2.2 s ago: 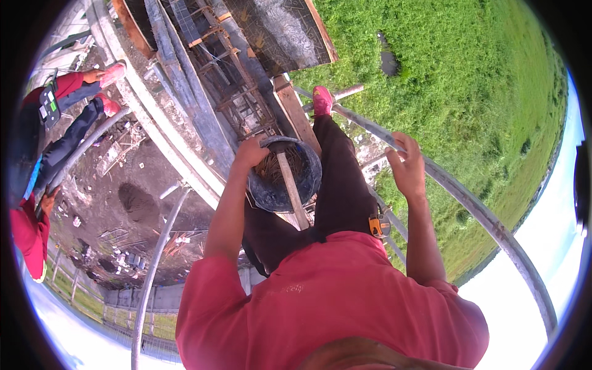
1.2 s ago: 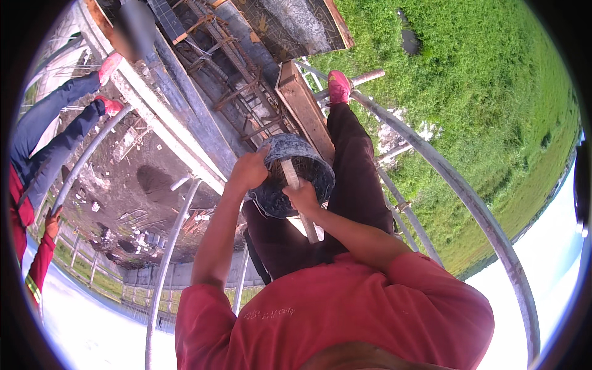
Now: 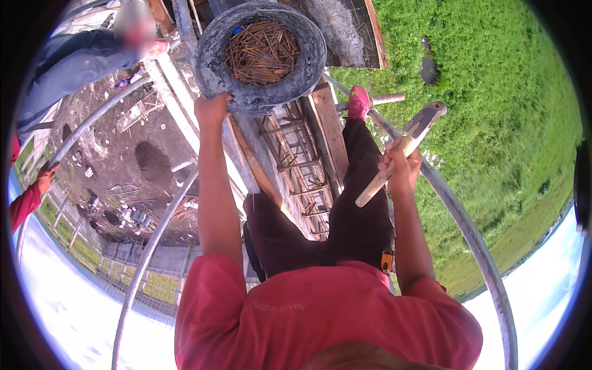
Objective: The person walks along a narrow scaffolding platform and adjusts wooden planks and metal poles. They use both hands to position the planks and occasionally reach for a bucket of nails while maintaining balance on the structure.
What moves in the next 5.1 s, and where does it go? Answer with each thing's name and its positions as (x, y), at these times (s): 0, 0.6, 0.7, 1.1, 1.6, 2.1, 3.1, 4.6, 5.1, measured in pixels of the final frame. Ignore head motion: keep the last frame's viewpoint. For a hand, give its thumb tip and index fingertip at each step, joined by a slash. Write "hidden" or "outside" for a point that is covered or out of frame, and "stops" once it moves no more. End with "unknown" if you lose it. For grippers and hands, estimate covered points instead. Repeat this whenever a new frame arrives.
black plastic bucket of nails: (261, 58) (246, 55) (245, 56) (245, 56) (245, 56) (245, 56) (245, 56) (231, 62) (232, 54)
wooden-handled claw hammer: (401, 154) (418, 166) (413, 166) (399, 165) (403, 167) (399, 165) (406, 80) (367, 67) (361, 68)
timber-framed plywood formwork panel: (338, 30) (338, 30) (338, 30) (338, 30) (338, 30) (338, 30) (338, 30) (340, 16) outside
left hand: (226, 94)/(221, 96) (198, 66)/(176, 60) (197, 66)/(172, 59) (255, 54)/(252, 42) (265, 50)/(255, 43) (277, 47)/(272, 39) (235, 42)/(230, 45) (210, 100)/(201, 100) (193, 81)/(187, 77)
right hand: (389, 147)/(393, 146) (414, 151)/(415, 153) (408, 150)/(410, 152) (392, 151)/(396, 152) (400, 151)/(402, 153) (396, 150)/(397, 151) (402, 61)/(401, 57) (356, 53)/(366, 46) (347, 57)/(360, 47)

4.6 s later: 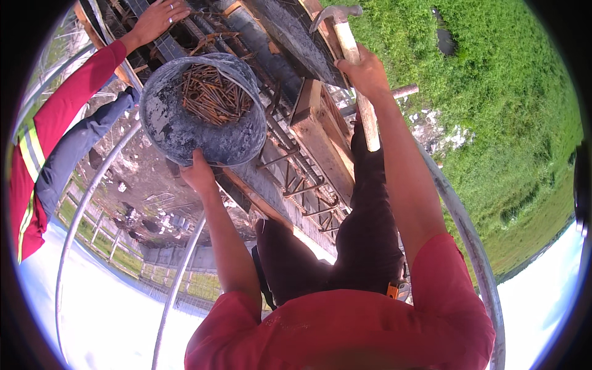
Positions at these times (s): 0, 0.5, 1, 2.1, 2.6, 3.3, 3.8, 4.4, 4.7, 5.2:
black plastic bucket of nails: (203, 110) (199, 104) (196, 101) (196, 94) stops
wooden-handled claw hammer: (356, 76) (350, 78) (322, 88) (393, 114) (395, 131) (386, 127) (368, 94) (356, 92) (383, 98) (380, 84)
timber-framed plywood formwork panel: (298, 28) outside (257, 30) (238, 30) stops
handful of rusty nails: hidden hidden hidden hidden hidden hidden hidden hidden (332, 76) (352, 85)
left hand: (196, 149)/(190, 147) (175, 134)/(170, 129) (170, 127)/(170, 130) (161, 137)/(168, 150) (159, 145)/(173, 157) (319, 110)/(300, 109) (288, 80)/(284, 80) (296, 74)/(287, 68) (342, 63)/(348, 69) (354, 74)/(358, 76)
right hand: (339, 63)/(352, 48) (329, 69)/(346, 50) (296, 88)/(311, 68) (377, 92)/(379, 93) (386, 121)/(388, 124) (381, 140)/(381, 142) (364, 104)/(365, 106) (350, 101)/(353, 110) (372, 117)/(376, 114) (361, 98)/(365, 94)

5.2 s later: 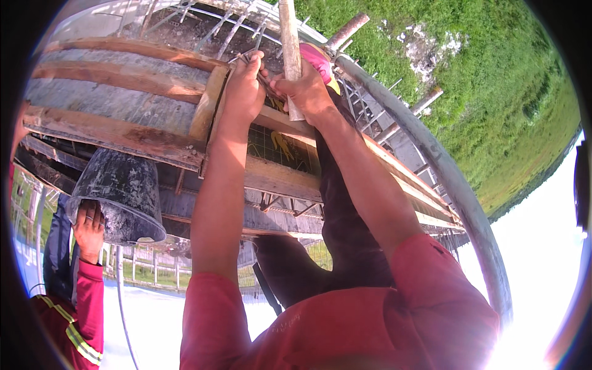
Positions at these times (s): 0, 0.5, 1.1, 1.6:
wooden-handled claw hammer: (290, 48) (295, 38) (322, 63) (300, 74)
handful of rusty nails: (256, 71) (261, 66) (250, 50) (244, 51)
left hand: (253, 56)/(261, 55) (276, 44)/(279, 46) (258, 59)/(251, 59) (255, 64)/(247, 61)
right hand: (271, 83)/(281, 71) (281, 63)/(287, 55) (323, 82)/(325, 80) (296, 83)/(301, 86)

